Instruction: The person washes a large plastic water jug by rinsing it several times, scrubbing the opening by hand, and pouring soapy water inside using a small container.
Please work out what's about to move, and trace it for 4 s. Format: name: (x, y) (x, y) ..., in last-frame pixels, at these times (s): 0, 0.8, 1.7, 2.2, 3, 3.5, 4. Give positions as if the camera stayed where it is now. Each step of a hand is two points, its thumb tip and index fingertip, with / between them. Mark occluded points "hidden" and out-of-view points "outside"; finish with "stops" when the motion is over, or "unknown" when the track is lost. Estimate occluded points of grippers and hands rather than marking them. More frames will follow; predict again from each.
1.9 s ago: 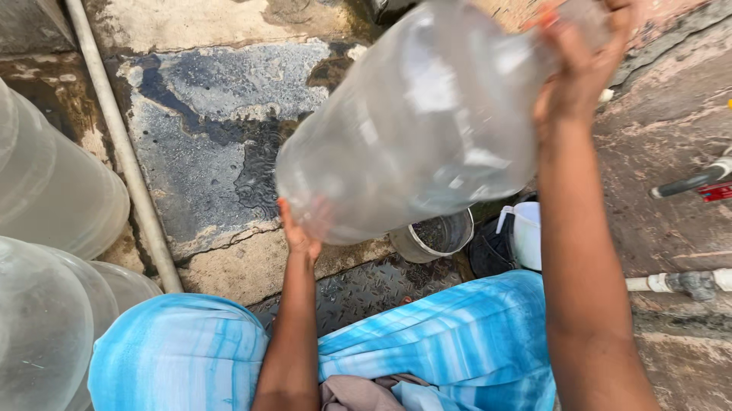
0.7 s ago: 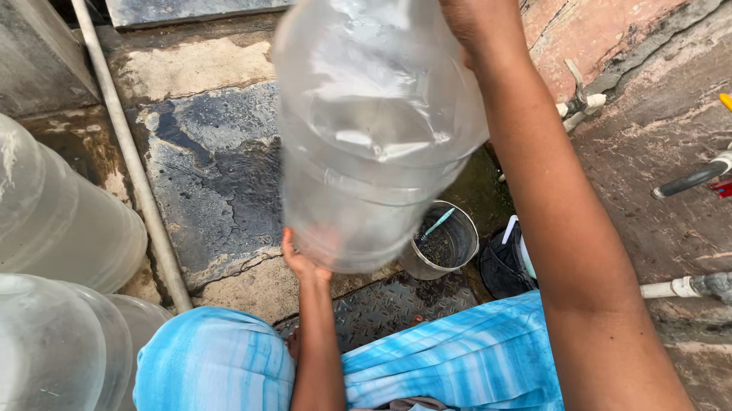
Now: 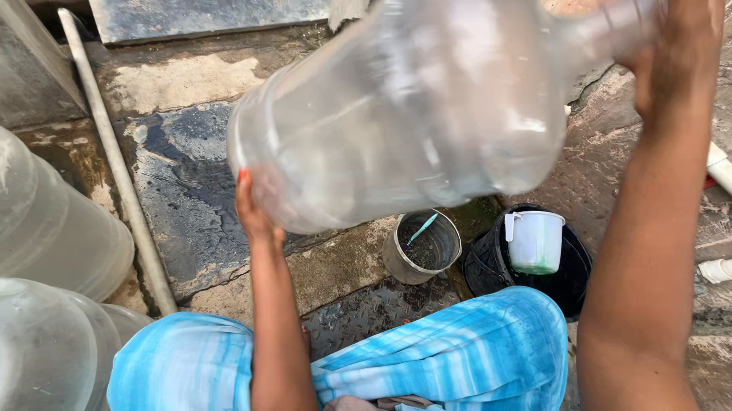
large clear plastic water jug: (406, 114) (366, 85) (377, 90) (329, 204) (347, 187) (363, 83) (335, 199)
left hand: (247, 173)/(245, 161) (213, 69)/(194, 31) (218, 68)/(218, 61) (255, 132)/(212, 150) (269, 127)/(236, 144) (179, 105)/(181, 64) (254, 138)/(213, 152)
right hand: outside (523, 164)/(505, 153) (515, 168)/(498, 160) (451, 206)/(438, 221) (473, 191)/(459, 205) (550, 148)/(535, 141) (473, 178)/(457, 198)

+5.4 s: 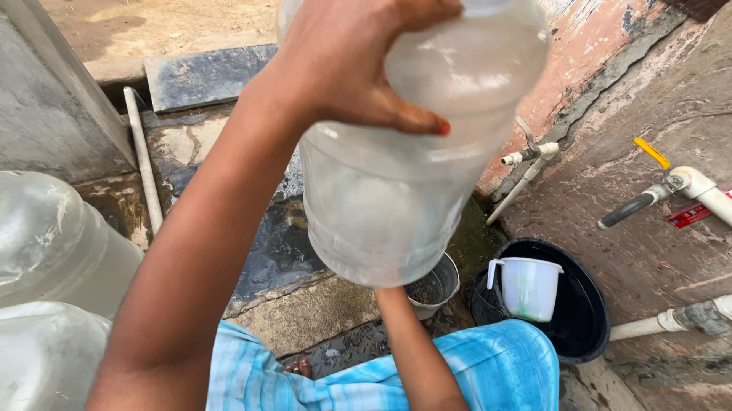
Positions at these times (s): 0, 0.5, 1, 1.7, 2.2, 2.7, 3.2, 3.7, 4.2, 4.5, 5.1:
large clear plastic water jug: (400, 148) (451, 148) (461, 150) (535, 133) (423, 97) (394, 113) (420, 122) (427, 122) (452, 100) (461, 93) (455, 120)
right hand: (383, 213)/(366, 200) (395, 206)/(378, 191) (388, 221)/(371, 208) (453, 219)/(439, 204) (402, 184)/(388, 172) (398, 184)/(386, 174) (422, 194)/(410, 184) (434, 215)/(431, 209) (437, 178)/(427, 171) (434, 192)/(424, 184) (445, 223)/(440, 222)

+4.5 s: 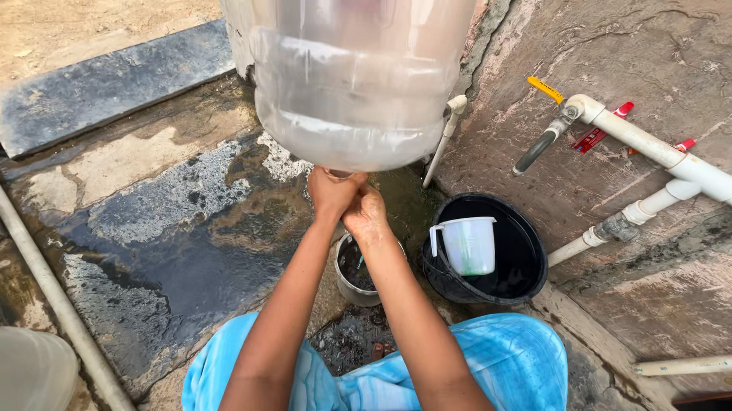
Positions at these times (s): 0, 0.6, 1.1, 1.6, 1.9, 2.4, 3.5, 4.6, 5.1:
large clear plastic water jug: (355, 63) (357, 94) (325, 76) (307, 38) (319, 68) (313, 36) (306, 35) (277, 52) (230, 29)
left hand: (365, 175)/(349, 168) (363, 191)/(356, 179) (311, 181)/(316, 174) (247, 193)/(281, 189) (249, 189)/(270, 185) (261, 190)/(278, 188) (262, 180)/(279, 176) (268, 187)/(283, 189) (254, 180)/(270, 178)
right hand: (358, 175)/(346, 169) (376, 205)/(373, 204) (325, 179)/(332, 161) (280, 174)/(297, 149) (266, 181)/(279, 161) (270, 173)/(284, 158) (281, 165)/(301, 143) (269, 181)/(283, 162) (264, 175)/(276, 154)

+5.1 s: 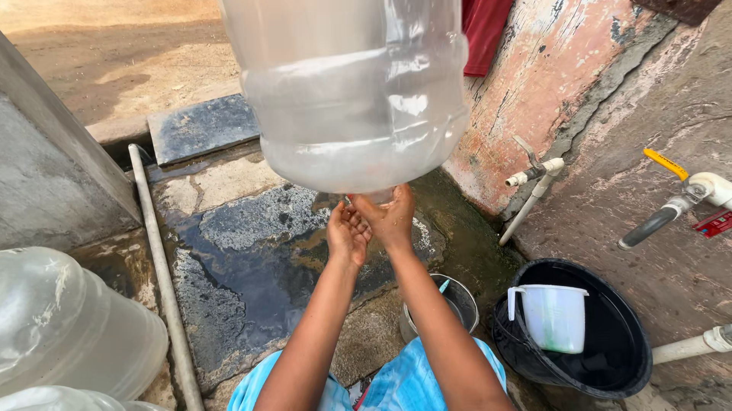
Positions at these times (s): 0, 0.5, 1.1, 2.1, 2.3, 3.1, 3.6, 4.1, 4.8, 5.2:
large clear plastic water jug: (355, 80) (359, 105) (320, 127) (474, 114) (476, 108) (464, 110) (269, 150) (452, 128) (447, 120) (398, 132)
left hand: (344, 209)/(358, 208) (290, 196)/(310, 190) (229, 173)/(241, 138) (338, 193)/(343, 140) (317, 173)/(322, 135) (279, 177)/(298, 141) (209, 194)/(247, 159) (262, 175)/(273, 152) (289, 195)/(306, 170) (245, 183)/(269, 166)
right hand: (358, 205)/(370, 188) (369, 213)/(378, 198) (386, 207)/(396, 190) (408, 191)/(422, 174) (392, 202)/(405, 181) (395, 208)/(406, 186) (377, 221)/(389, 197) (391, 219)/(400, 191) (391, 215)/(407, 188) (380, 225)/(392, 194)

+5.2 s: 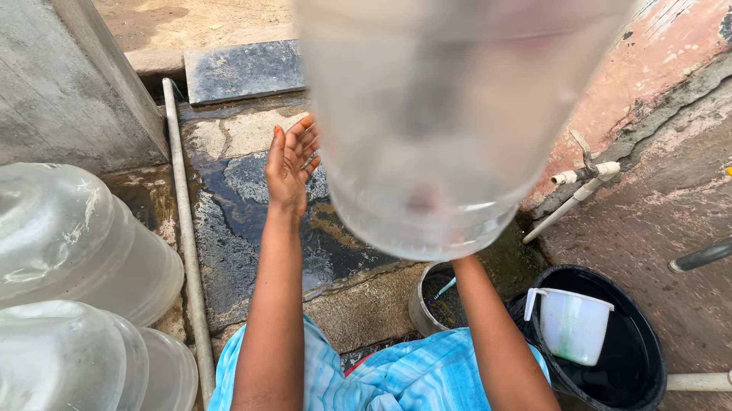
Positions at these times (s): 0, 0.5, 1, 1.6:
large clear plastic water jug: (446, 108) (465, 96) (379, 105) (509, 102)
left hand: (282, 135)/(307, 121) (333, 149)/(346, 107) (255, 132)/(287, 108) (310, 146)/(325, 115)
right hand: (410, 203)/(426, 173) (420, 194)/(445, 166) (399, 221)/(412, 187) (409, 206)/(430, 170)

